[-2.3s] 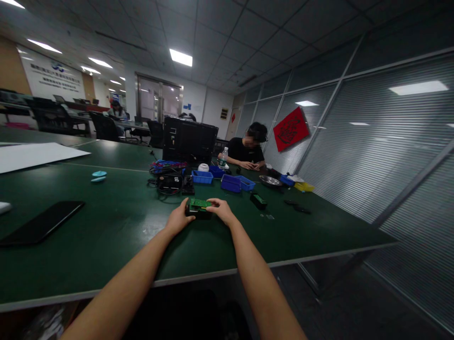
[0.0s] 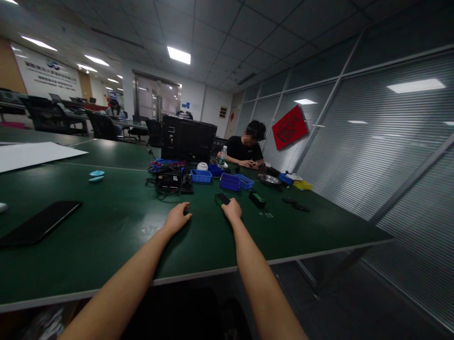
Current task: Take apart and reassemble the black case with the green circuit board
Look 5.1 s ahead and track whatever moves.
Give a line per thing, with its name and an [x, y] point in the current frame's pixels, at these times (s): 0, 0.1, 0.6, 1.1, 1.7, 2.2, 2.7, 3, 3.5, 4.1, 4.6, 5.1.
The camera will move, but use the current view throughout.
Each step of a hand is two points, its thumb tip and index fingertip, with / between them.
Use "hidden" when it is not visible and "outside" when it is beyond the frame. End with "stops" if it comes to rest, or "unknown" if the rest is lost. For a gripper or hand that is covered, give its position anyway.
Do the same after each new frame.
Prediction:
black plastic case: [223, 199] [225, 198] [217, 198] [216, 200] [202, 203] [189, 205] [185, 202] [178, 201] [134, 197] [112, 197] [174, 200] [206, 202]
left hand: [190, 215]/[190, 205] [190, 215]/[190, 205] [190, 215]/[190, 205] [190, 215]/[190, 206] [193, 211]/[190, 197] [195, 213]/[188, 200] [187, 211]/[184, 205] [180, 209]/[174, 203] [141, 203]/[128, 202] [122, 202]/[108, 202] [176, 208]/[169, 202] [204, 217]/[202, 201]
right hand: [224, 206]/[229, 201] [225, 206]/[231, 200] [210, 203]/[219, 197] [211, 204]/[220, 202] [207, 209]/[205, 195] [197, 211]/[193, 200] [196, 215]/[191, 208] [198, 212]/[193, 208] [198, 211]/[195, 208] [198, 211]/[194, 208] [198, 211]/[194, 208] [201, 204]/[210, 197]

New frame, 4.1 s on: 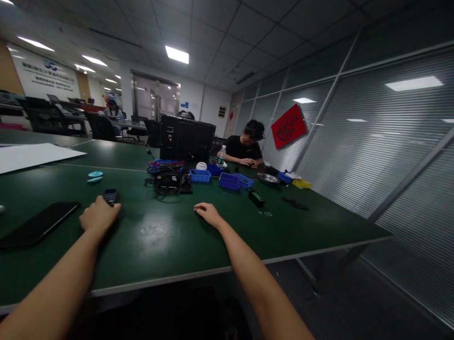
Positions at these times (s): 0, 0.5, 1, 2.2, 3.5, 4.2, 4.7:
black plastic case: [110, 197] [172, 200] [205, 202] [199, 207] [200, 216] stops
left hand: [120, 203]/[106, 203] [174, 208]/[168, 202] [203, 217]/[201, 200] [183, 210]/[184, 198] [198, 208]/[191, 199] [195, 221]/[193, 198] [194, 220]/[193, 198]
right hand: [197, 211]/[193, 208] [197, 211]/[193, 208] [200, 203]/[209, 196] [206, 200]/[206, 209] [222, 200]/[223, 201] [222, 198]/[226, 199] [219, 205]/[224, 200]

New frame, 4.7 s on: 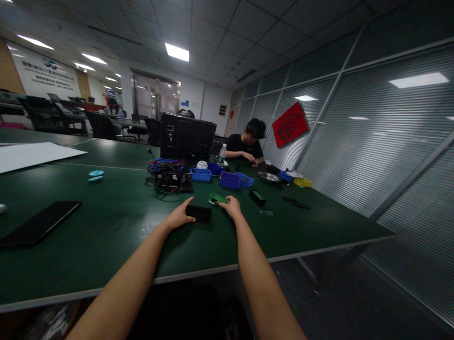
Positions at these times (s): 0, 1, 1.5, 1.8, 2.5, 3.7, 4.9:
black plastic case: [199, 213] [199, 213] [217, 202] [224, 200] [216, 202] [220, 197] [169, 201]
green circuit board: [217, 199] [199, 207] [218, 198] [224, 196] [214, 199] hidden hidden
left hand: [194, 219]/[193, 197] [195, 217]/[187, 195] [194, 216]/[188, 195] [195, 216]/[188, 195] [195, 215]/[189, 195] [194, 215]/[189, 196] [170, 209]/[162, 197]
right hand: [220, 204]/[225, 199] [208, 208]/[208, 197] [219, 204]/[224, 198] [231, 197]/[231, 200] [218, 203]/[221, 200] [217, 199]/[224, 194] [202, 207]/[201, 206]

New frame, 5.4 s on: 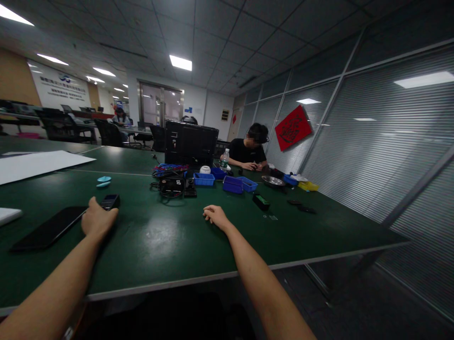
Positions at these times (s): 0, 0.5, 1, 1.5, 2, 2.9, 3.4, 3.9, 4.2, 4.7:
black plastic case: [110, 203] [137, 204] [205, 211] [216, 204] [213, 197] [200, 215] stops
left hand: [118, 208]/[93, 198] [140, 211]/[129, 205] [208, 223]/[203, 208] [193, 216]/[192, 206] [191, 214]/[191, 204] [192, 204]/[192, 201] [200, 214]/[195, 205] [202, 221]/[194, 202] stops
right hand: [205, 212]/[203, 211] [205, 212]/[202, 211] [211, 205]/[209, 207] [215, 210]/[220, 206] [214, 200]/[218, 194] [207, 205]/[207, 213] [221, 211]/[225, 202] [224, 202]/[226, 202] [221, 208]/[226, 202] [223, 203]/[228, 203]

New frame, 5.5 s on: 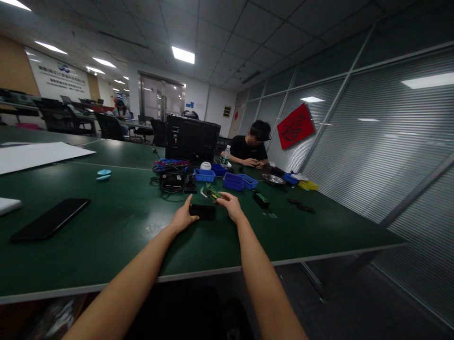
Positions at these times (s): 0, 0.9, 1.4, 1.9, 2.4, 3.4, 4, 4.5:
black plastic case: [203, 212] [202, 212] [217, 203] [221, 202] [215, 200] [208, 202] [196, 207] [190, 201]
green circuit board: [211, 194] [202, 208] [218, 200] [219, 199] hidden hidden hidden hidden
right hand: [217, 200]/[218, 193] [211, 204]/[211, 198] [218, 207]/[223, 201] [223, 203]/[226, 200] [216, 208]/[221, 199] [205, 207]/[216, 205] [196, 222]/[200, 203] [200, 216]/[198, 212]

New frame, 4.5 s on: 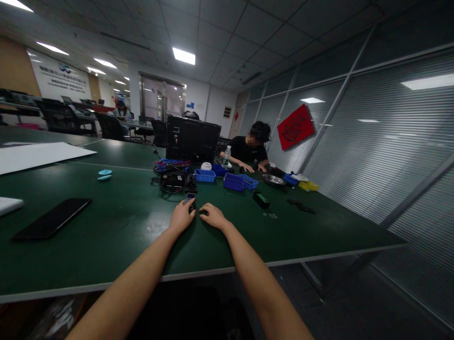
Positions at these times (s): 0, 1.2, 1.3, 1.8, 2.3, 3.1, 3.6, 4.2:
black plastic case: [191, 201] [98, 196] [99, 195] [144, 198] [197, 201] [217, 198] [230, 199] [218, 193]
left hand: [194, 210]/[194, 199] [113, 202]/[98, 194] [112, 201]/[92, 194] [151, 203]/[140, 193] [201, 210]/[195, 198] [195, 209]/[190, 195] stops
right hand: [201, 216]/[199, 212] [212, 209]/[210, 208] [212, 209]/[210, 208] [212, 209]/[210, 209] [212, 208]/[209, 208] [216, 206]/[222, 199] [227, 204]/[234, 201] [219, 197]/[224, 192]

